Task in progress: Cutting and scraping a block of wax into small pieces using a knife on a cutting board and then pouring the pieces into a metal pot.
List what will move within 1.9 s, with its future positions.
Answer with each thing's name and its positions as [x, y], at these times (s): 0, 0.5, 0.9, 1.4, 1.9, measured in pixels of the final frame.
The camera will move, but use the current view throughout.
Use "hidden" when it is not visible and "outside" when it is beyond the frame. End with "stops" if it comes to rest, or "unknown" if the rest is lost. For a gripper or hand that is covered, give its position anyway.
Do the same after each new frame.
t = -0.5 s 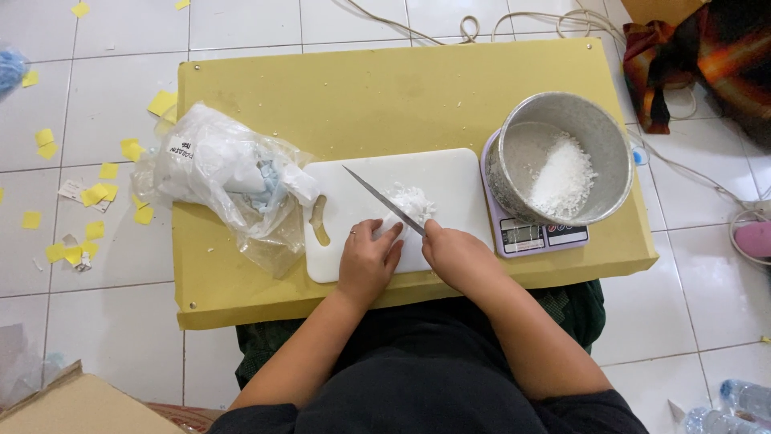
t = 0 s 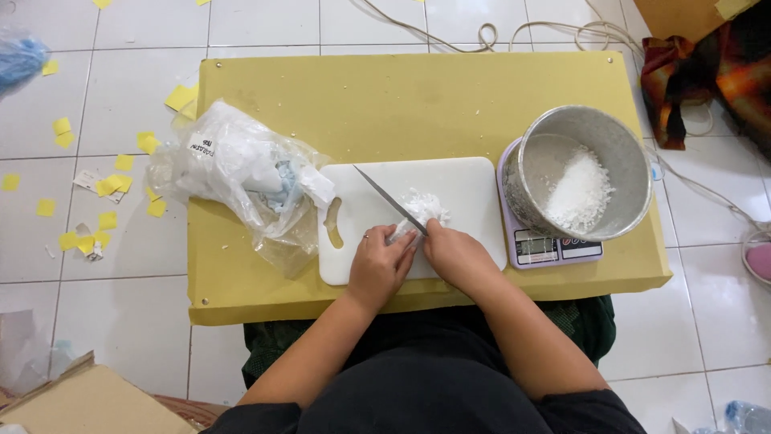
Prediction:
kitchen knife: [401, 210] [405, 214] [405, 215] [398, 208] [413, 221]

